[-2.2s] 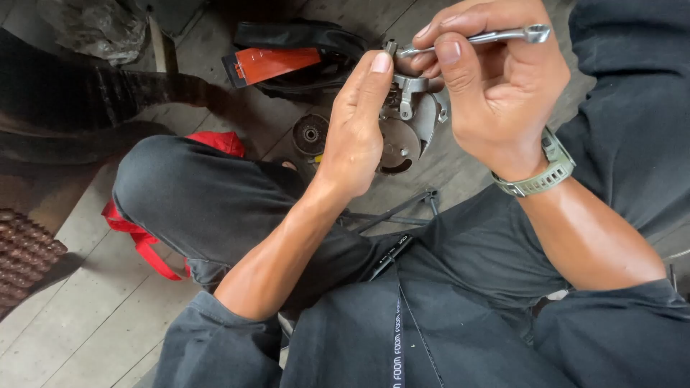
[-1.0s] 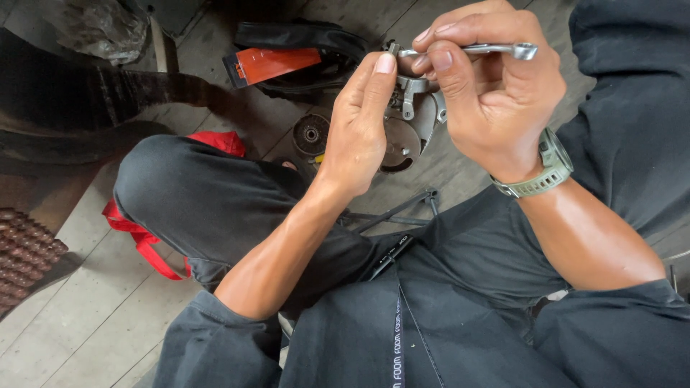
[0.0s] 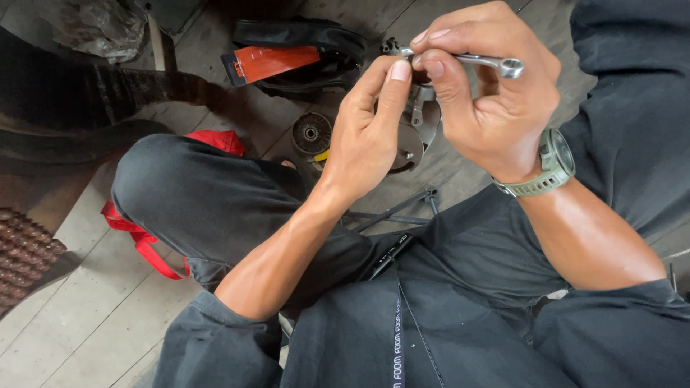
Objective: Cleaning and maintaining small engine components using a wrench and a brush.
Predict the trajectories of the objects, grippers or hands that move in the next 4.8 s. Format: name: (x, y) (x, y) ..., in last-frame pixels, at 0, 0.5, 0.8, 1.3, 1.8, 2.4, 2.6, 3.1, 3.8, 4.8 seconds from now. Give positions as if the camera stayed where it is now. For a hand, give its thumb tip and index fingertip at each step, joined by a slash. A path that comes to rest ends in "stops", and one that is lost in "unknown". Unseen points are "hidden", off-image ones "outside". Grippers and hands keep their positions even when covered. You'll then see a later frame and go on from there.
silver combination wrench: (461, 57) (480, 32) (485, 15) (503, 10) (494, 30) (467, 54) (478, 36) (487, 19) (487, 38) (489, 47)
left hand: (404, 74)/(425, 73) (399, 69)/(429, 71) (398, 70)/(431, 77) (393, 67)/(428, 79) (390, 66)/(422, 77) (398, 71)/(424, 71) (396, 68)/(427, 74) (394, 70)/(428, 73) (392, 68)/(409, 53) (398, 75)/(414, 62)
right hand: (420, 53)/(441, 37) (453, 31)/(455, 21) (465, 17)/(448, 12) (482, 13)/outside (467, 26)/(467, 20) (428, 53)/(449, 32) (447, 35)/(452, 25) (466, 22)/(448, 17) (454, 38)/(464, 24) (454, 46)/(468, 28)

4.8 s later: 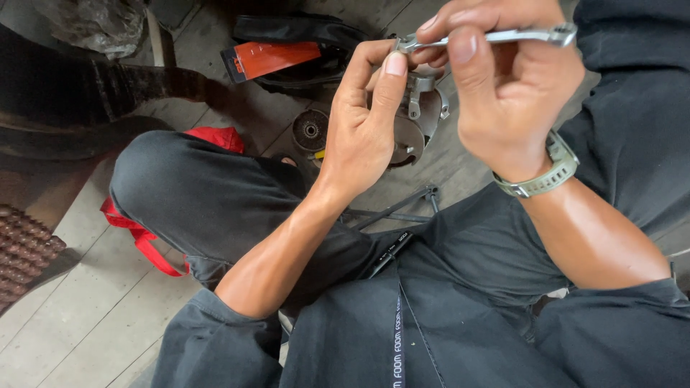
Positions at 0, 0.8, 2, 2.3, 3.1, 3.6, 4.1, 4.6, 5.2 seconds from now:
silver combination wrench: (492, 38) (490, 27) (502, 24) (490, 44) (493, 50) (500, 48) (487, 60) (471, 98) (466, 101)
small metal carburetor: (416, 85) (419, 90) (414, 83) (414, 83) (417, 84) (418, 84) (420, 87) (419, 106) (420, 114)
left hand: (397, 68)/(414, 55) (402, 68)/(423, 64) (394, 67)/(402, 54) (393, 67)/(403, 53) (395, 66)/(405, 52) (397, 68)/(407, 56) (402, 69)/(411, 58) (411, 75)/(411, 59) (428, 84)/(418, 59)
right hand: (455, 37)/(470, 18) (460, 25)/(448, 24) (477, 25)/(472, 14) (454, 42)/(468, 24) (455, 48)/(471, 29) (466, 42)/(482, 25) (443, 55)/(458, 40) (421, 68)/(431, 59) (411, 70)/(423, 57)

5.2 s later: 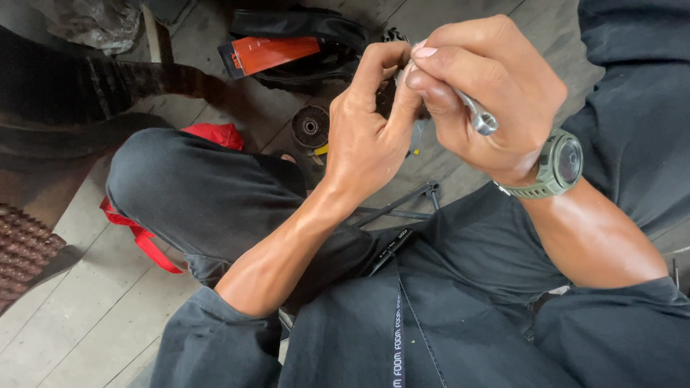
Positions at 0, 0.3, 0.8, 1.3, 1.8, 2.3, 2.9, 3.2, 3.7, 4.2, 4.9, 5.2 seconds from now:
silver combination wrench: (465, 99) (458, 99) (494, 49) (473, 24) (470, 18) (483, 18) (489, 21) (477, 33) stops
small metal carburetor: (418, 112) (421, 113) (426, 96) (428, 97) (429, 99) (433, 105) (432, 104) (428, 106) (427, 98) stops
left hand: (426, 81)/(415, 56) (425, 85)/(414, 56) (417, 77)/(414, 60) (412, 77)/(416, 59) (411, 78)/(426, 71) (412, 80)/(437, 73) (412, 79)/(425, 72) (401, 73)/(424, 76) (394, 69)/(421, 79) (391, 69)/(416, 81) (394, 70)/(422, 83) (393, 70)/(411, 88)
right hand: (408, 68)/(419, 55) (406, 67)/(415, 55) (447, 37)/(452, 23) (490, 6)/(468, 0) outside outside (445, 28)/(433, 42) (417, 57)/(429, 41) (413, 55)/(430, 49) (420, 58)/(420, 49) (414, 58)/(427, 58) (416, 59)/(420, 56)

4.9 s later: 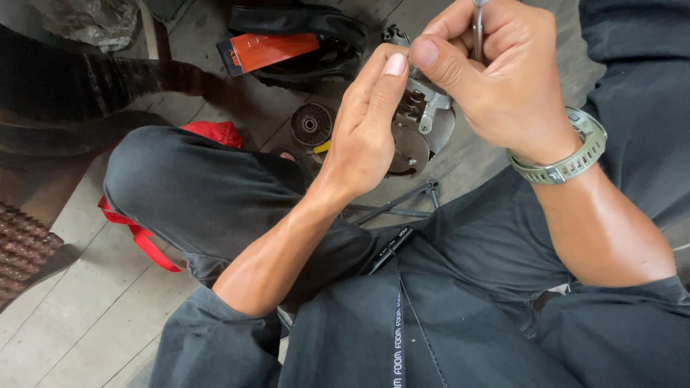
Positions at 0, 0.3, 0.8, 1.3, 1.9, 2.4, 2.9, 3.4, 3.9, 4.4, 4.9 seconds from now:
right hand: (416, 53)/(429, 53) (419, 53)/(422, 51) (410, 54)/(426, 51) (412, 57)/(422, 56) (410, 54)/(421, 55) (410, 56)/(416, 47) (410, 57)/(423, 53) (411, 60)/(421, 53) (412, 60)/(415, 50) (409, 55)/(424, 52) (415, 52)/(419, 46)

